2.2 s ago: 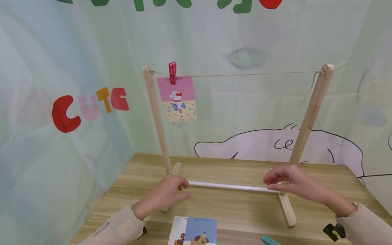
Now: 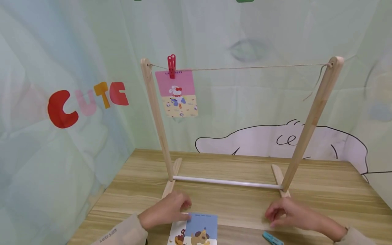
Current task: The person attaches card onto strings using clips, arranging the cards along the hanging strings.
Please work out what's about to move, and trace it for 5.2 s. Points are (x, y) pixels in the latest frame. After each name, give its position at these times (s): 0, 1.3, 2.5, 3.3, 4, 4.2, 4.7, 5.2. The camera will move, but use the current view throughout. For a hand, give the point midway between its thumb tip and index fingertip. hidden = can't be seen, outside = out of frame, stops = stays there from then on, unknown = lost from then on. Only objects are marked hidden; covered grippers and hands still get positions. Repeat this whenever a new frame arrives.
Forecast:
left hand: (184, 211) (185, 216) stops
right hand: (261, 220) (261, 230) (261, 233) (260, 234) (257, 236) (256, 237) (262, 234) (268, 237)

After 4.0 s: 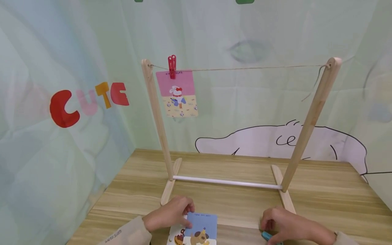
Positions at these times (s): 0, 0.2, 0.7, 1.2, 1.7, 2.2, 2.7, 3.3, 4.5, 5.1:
blue and white dog card: (201, 231) (201, 231) (201, 231) (201, 230) (201, 231) (201, 231) (200, 230) (200, 229) (198, 224) (199, 221)
light blue clothespin: (268, 236) (267, 236) (268, 238) (269, 239) (271, 241) (272, 241) (271, 240) (273, 237) (271, 227) (273, 221)
left hand: (186, 218) (186, 218) (186, 218) (186, 218) (186, 218) (186, 218) (186, 218) (184, 214) (181, 207) (182, 204)
right hand: (256, 236) (256, 237) (261, 234) (267, 236) (265, 239) (266, 241) (266, 240) (267, 234) (269, 224) (270, 216)

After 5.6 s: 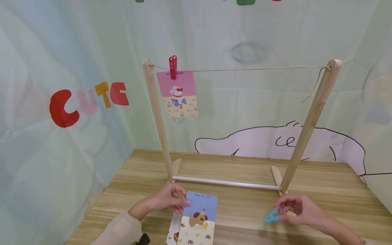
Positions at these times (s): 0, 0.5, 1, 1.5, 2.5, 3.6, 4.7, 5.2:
blue and white dog card: (198, 219) (199, 215) (201, 208) (202, 205) (204, 198) (207, 191) (208, 180) (208, 178)
light blue clothespin: (273, 216) (274, 208) (273, 201) (272, 197) (272, 187) (271, 179) (268, 165) (268, 161)
left hand: (182, 201) (183, 196) (184, 190) (185, 187) (187, 180) (190, 173) (190, 164) (190, 161)
right hand: (270, 210) (270, 204) (268, 196) (268, 192) (267, 183) (266, 173) (264, 159) (265, 155)

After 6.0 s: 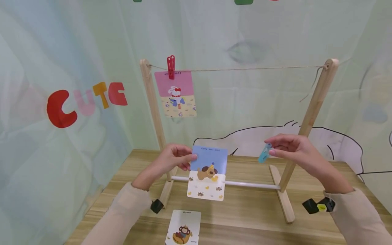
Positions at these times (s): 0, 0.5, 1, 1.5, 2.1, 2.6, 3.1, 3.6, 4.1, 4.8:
blue and white dog card: (208, 173) (207, 170) (208, 165) (210, 160) (213, 153) (215, 145) (216, 137) (216, 129) (217, 124) (221, 118)
light blue clothespin: (265, 153) (263, 149) (262, 145) (261, 141) (258, 136) (254, 130) (254, 121) (251, 116) (250, 106) (248, 89)
left hand: (189, 157) (189, 155) (189, 150) (190, 145) (193, 137) (195, 130) (195, 123) (196, 116) (197, 110) (200, 104)
right hand: (261, 147) (259, 143) (258, 138) (257, 135) (254, 129) (250, 124) (250, 116) (247, 110) (246, 100) (246, 82)

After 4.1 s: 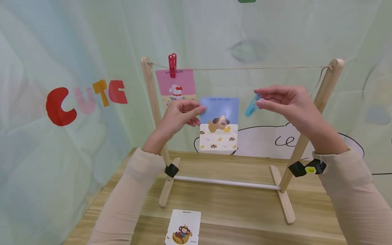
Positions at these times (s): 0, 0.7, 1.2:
blue and white dog card: (219, 124) (223, 117) (223, 112)
light blue clothespin: (252, 105) (251, 89) (246, 72)
left hand: (198, 110) (202, 103) (201, 97)
right hand: (249, 99) (249, 82) (243, 65)

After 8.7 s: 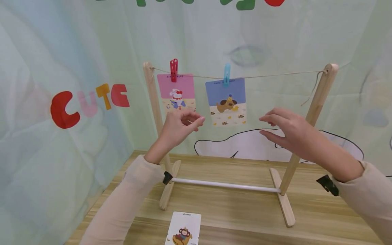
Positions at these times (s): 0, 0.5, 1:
left hand: (197, 120) (194, 129) (195, 139)
right hand: (252, 127) (256, 138) (260, 146)

